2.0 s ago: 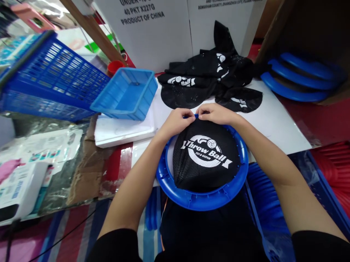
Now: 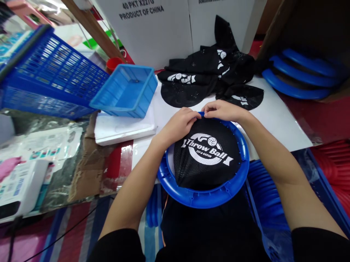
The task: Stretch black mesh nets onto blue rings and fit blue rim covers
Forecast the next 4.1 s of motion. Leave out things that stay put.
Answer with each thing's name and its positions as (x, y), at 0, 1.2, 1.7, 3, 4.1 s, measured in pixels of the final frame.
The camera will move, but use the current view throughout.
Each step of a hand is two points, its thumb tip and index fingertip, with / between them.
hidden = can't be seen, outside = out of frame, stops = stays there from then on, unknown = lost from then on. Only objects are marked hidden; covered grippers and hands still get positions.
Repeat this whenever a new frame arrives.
blue ring with black Throw Ball mesh net: (203, 159) (204, 158) (204, 158) (208, 159) (207, 146)
left hand: (195, 119)/(201, 120) (193, 121)/(201, 117) (193, 122)/(202, 119) (196, 124)/(193, 128) (185, 120)/(184, 124)

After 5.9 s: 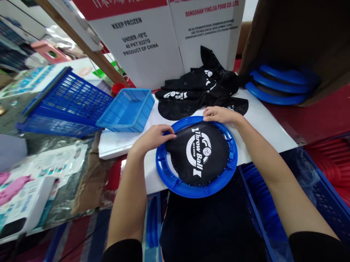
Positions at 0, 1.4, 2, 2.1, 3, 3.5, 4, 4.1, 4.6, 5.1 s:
blue ring with black Throw Ball mesh net: (197, 155) (193, 166) (192, 165) (193, 166) (194, 167) (194, 168) (195, 168) (195, 169) (196, 170) (195, 173)
left hand: (177, 135)/(174, 137) (179, 134)/(184, 134) (183, 134)/(185, 136) (184, 134)/(185, 136) (187, 135)/(189, 136) (187, 135)/(189, 136) (187, 135)/(188, 135) (187, 135)/(188, 136) (185, 133)/(186, 135) (188, 135)/(187, 137)
right hand: (203, 120)/(206, 122) (198, 123)/(191, 123) (198, 129)/(201, 130) (198, 129)/(201, 130) (194, 126)/(198, 126) (194, 126)/(197, 126) (196, 126)/(198, 127) (197, 127)/(198, 127) (199, 127)/(195, 128) (198, 125)/(195, 126)

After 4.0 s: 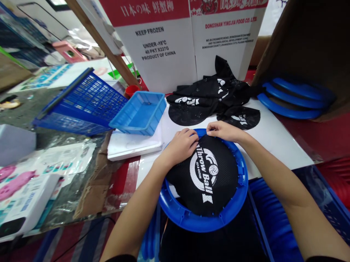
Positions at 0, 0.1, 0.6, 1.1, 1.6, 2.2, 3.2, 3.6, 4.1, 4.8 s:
blue ring with black Throw Ball mesh net: (203, 178) (204, 178) (204, 179) (204, 183) (207, 188) (207, 187) (209, 188) (210, 189) (209, 187) (215, 186)
left hand: (197, 142)/(197, 142) (197, 142)/(198, 142) (196, 140)/(196, 142) (198, 142)/(197, 144) (201, 142)/(200, 145) (200, 140)/(198, 143) (197, 139)/(198, 143) (197, 141)/(197, 143) (197, 139)/(197, 142) (201, 153)/(195, 147)
right hand: (207, 134)/(209, 135) (208, 134)/(209, 135) (210, 135)/(206, 135) (210, 133)/(207, 134) (208, 143)/(209, 144) (206, 139)/(208, 141) (200, 141)/(202, 143) (199, 141)/(202, 144) (201, 140)/(203, 142) (212, 140)/(213, 142)

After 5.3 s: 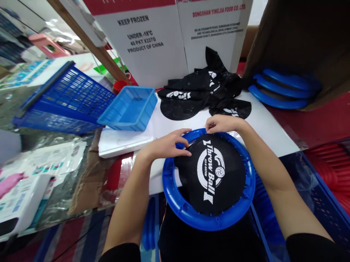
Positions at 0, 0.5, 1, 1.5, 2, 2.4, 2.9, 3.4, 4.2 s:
blue ring with black Throw Ball mesh net: (209, 177) (204, 159) (202, 161) (201, 166) (198, 173) (197, 174) (197, 174) (196, 177) (199, 174)
left hand: (193, 155)/(187, 152) (181, 137)/(183, 138) (184, 130)/(184, 136) (188, 132)/(187, 134) (186, 136)/(183, 138) (186, 138)/(182, 139) (186, 139)/(183, 140) (187, 139)/(182, 141) (192, 145)/(188, 145)
right hand: (208, 133)/(208, 134) (209, 120)/(210, 123) (196, 130)/(198, 131) (198, 127)/(199, 127) (197, 130)/(197, 131) (196, 132)/(195, 133) (204, 132)/(203, 132) (207, 138)/(208, 139) (196, 139)/(196, 140)

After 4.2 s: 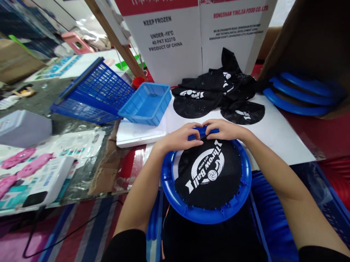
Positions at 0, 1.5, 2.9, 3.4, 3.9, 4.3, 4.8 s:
blue ring with black Throw Ball mesh net: (206, 172) (204, 170) (214, 160) (214, 161) (210, 171) (208, 173) (208, 173)
left hand: (202, 143)/(198, 144) (197, 133)/(189, 135) (198, 147)/(194, 145) (203, 139)/(203, 136) (197, 138)/(192, 140) (201, 138)/(195, 141) (204, 134)/(207, 135)
right hand: (206, 138)/(206, 139) (206, 128)/(207, 130) (224, 123)/(218, 125) (212, 132)/(207, 133) (210, 133)/(210, 134) (209, 142)/(211, 139) (208, 133)/(207, 134)

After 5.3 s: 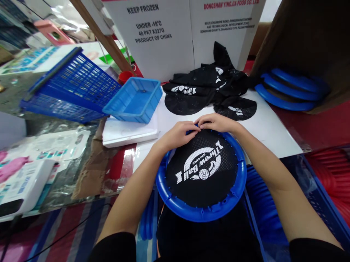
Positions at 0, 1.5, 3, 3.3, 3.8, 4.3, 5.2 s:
blue ring with black Throw Ball mesh net: (201, 170) (202, 170) (199, 162) (199, 163) (199, 164) stops
left hand: (197, 131)/(202, 133) (195, 133)/(197, 133) (198, 136)/(197, 134) (197, 134)/(194, 137) (197, 139)/(197, 135) (197, 129)/(193, 132) (195, 128)/(191, 133)
right hand: (199, 128)/(199, 131) (212, 126)/(207, 129) (202, 137)/(200, 135) (203, 137)/(199, 134) (203, 138)/(197, 133) (206, 127)/(207, 127) (204, 124)/(204, 127)

